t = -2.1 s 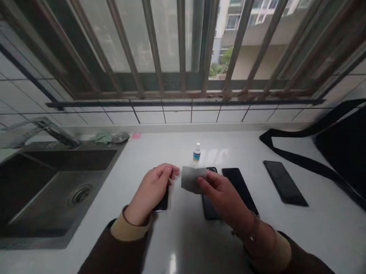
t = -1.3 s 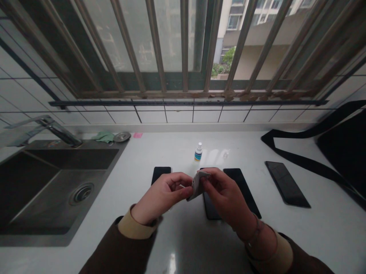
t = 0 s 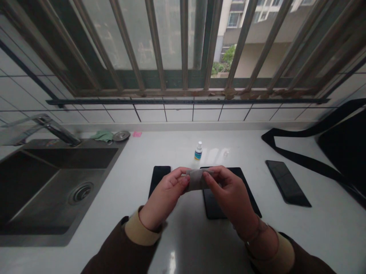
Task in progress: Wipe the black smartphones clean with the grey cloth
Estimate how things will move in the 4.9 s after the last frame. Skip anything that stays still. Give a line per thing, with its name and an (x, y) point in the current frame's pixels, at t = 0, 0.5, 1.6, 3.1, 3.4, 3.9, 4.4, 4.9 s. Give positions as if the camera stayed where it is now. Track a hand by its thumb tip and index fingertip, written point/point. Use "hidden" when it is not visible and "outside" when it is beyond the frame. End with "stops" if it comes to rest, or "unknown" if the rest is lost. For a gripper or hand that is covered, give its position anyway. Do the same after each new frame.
left hand: (192, 176)/(195, 177) (191, 177)/(191, 177) (193, 182)/(196, 178) (195, 186)/(193, 184) (195, 181)/(196, 176) (190, 176)/(193, 178) (194, 180)/(199, 181) (195, 179)/(199, 181)
right hand: (204, 175)/(204, 175) (204, 182)/(205, 178) (205, 183)/(205, 181) (203, 183)/(205, 181) (203, 180)/(208, 179) (205, 178)/(208, 171) (202, 182)/(197, 176) (202, 182)/(196, 181)

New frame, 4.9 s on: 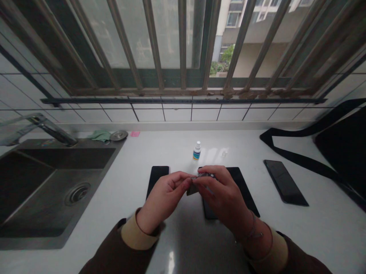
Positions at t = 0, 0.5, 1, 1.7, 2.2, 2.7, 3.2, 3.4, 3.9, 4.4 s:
grey cloth: (193, 186) (192, 187) (195, 186) (196, 183) (195, 186) (196, 187) (195, 182) (197, 181) (217, 164) (222, 201)
translucent black phone case: (208, 207) (208, 207) (208, 207) (208, 207) (208, 207) (208, 207) (208, 207) (208, 207) (208, 207) (219, 196)
left hand: (193, 179)/(197, 182) (192, 181)/(191, 183) (193, 183)/(194, 185) (192, 181)/(192, 182) (194, 183)/(195, 183) (194, 182)/(191, 184) (187, 174)/(184, 179) (194, 181)/(193, 179) (197, 188)/(196, 188) (205, 192)/(200, 192)
right hand: (200, 183)/(194, 182) (196, 187)/(192, 186) (197, 185)/(195, 173) (198, 183)/(197, 178) (197, 186)/(197, 177) (196, 187)/(199, 176) (196, 182)/(200, 180) (198, 178)/(201, 178) (221, 159)/(217, 163) (224, 201)/(223, 205)

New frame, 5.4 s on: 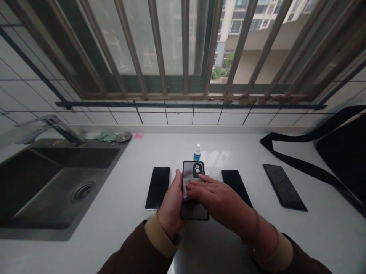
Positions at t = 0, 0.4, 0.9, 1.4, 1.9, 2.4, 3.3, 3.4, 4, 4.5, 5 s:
grey cloth: (188, 188) (216, 166) (196, 174) (186, 205) (189, 182) (212, 160) (191, 202) (192, 199) (223, 165) (225, 169) (228, 166)
translucent black phone case: (195, 192) (197, 191) (200, 196) (185, 182) (194, 190) (198, 189) (189, 181) (192, 181) (200, 194) (188, 179) (188, 179)
black smartphone with grey back: (237, 187) (237, 187) (237, 187) (237, 187) (237, 187) (237, 187) (237, 187) (237, 187) (237, 187) (237, 187) (241, 199)
left hand: (184, 169)/(203, 174) (185, 170)/(202, 170) (193, 174)/(208, 174) (172, 165)/(189, 166) (186, 169)/(200, 169) (194, 171)/(196, 165) (179, 167)/(187, 165) (182, 168)/(188, 165) (186, 184)/(190, 172) (220, 206)/(215, 179) (239, 221)/(235, 175)
right hand: (197, 195)/(186, 196) (220, 169)/(215, 164) (201, 185)/(191, 179) (193, 202)/(188, 206) (201, 189)/(189, 187) (219, 170)/(211, 162) (193, 196)/(190, 201) (196, 191)/(193, 196) (228, 161)/(223, 163) (233, 165)/(231, 169) (234, 162)/(231, 165)

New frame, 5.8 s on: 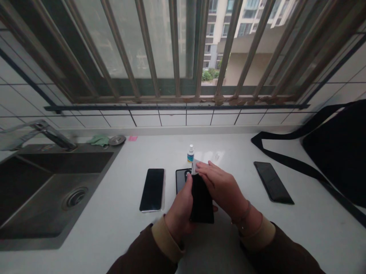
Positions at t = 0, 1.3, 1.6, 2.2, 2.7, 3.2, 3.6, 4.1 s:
grey cloth: (195, 167) (195, 167) (183, 190) (194, 170) (203, 163) (192, 171) (194, 181) (191, 182)
black smartphone with grey back: (201, 198) (194, 190) (181, 180) (199, 199) (196, 194) (187, 186) (173, 178) (156, 177)
left hand: (192, 173)/(208, 176) (186, 171)/(200, 171) (173, 170)/(192, 168) (197, 178)/(200, 174) (187, 171)/(212, 184) (179, 171)/(193, 170) (160, 166)/(178, 162) (148, 170)/(157, 163)
right hand: (203, 176)/(194, 174) (202, 176)/(193, 172) (192, 198)/(181, 198) (202, 179)/(192, 174) (208, 166)/(203, 162) (200, 176)/(193, 171) (199, 176)/(193, 178) (193, 182)/(188, 183)

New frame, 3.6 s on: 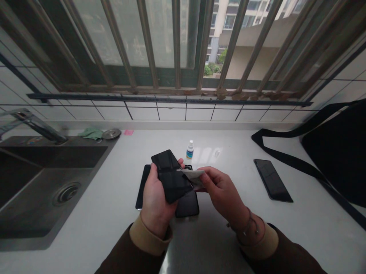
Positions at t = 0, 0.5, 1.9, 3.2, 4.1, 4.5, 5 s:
grey cloth: (193, 179) (191, 180) (193, 169) (181, 191) (191, 170) (182, 187) (185, 179)
black smartphone with grey back: (172, 176) (153, 175) (195, 202) (185, 182) (172, 177) (167, 175) (172, 177)
left hand: (157, 163)/(176, 158) (144, 167)/(154, 159) (195, 177)/(208, 176) (175, 165)/(199, 168) unknown
right hand: (200, 173)/(192, 176) (193, 180)/(187, 181) (203, 186)/(189, 179) (192, 200)/(180, 198) (202, 182)/(190, 175) (189, 200)/(180, 198) (194, 188)/(185, 183)

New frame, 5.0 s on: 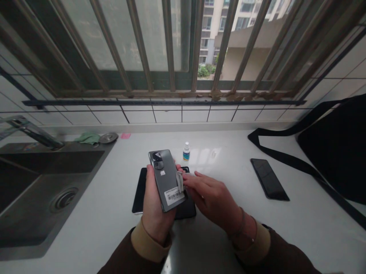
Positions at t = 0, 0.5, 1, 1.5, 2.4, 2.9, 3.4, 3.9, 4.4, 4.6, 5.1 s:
grey cloth: (180, 181) (204, 160) (198, 157) stops
translucent black phone case: (186, 202) (186, 202) (186, 202) (186, 202) (182, 194) (181, 195) (186, 190) (192, 193) (189, 199) (191, 203) (194, 207)
black smartphone with grey back: (168, 180) (169, 178) (178, 183) (186, 187) (196, 186) (193, 187) (187, 187) (195, 189) (194, 198) (194, 200) (195, 204)
left hand: (152, 167)/(173, 163) (162, 163)/(174, 165) (179, 165)/(180, 172) (191, 175)/(184, 170) (170, 184)/(174, 177) (178, 178)/(181, 173) (179, 171)/(186, 172) (187, 175)/(193, 171) (186, 177)/(191, 176) (187, 177)/(190, 181) (186, 175)/(187, 183)
right hand: (189, 190)/(180, 186) (209, 155)/(205, 158) (202, 157)/(203, 156) (192, 174)/(186, 180) (200, 173)/(200, 183) (200, 175)/(196, 181) (197, 176)/(193, 174) (209, 163)/(202, 175) (208, 171)/(199, 180) (207, 171)/(203, 186) (203, 169)/(205, 186)

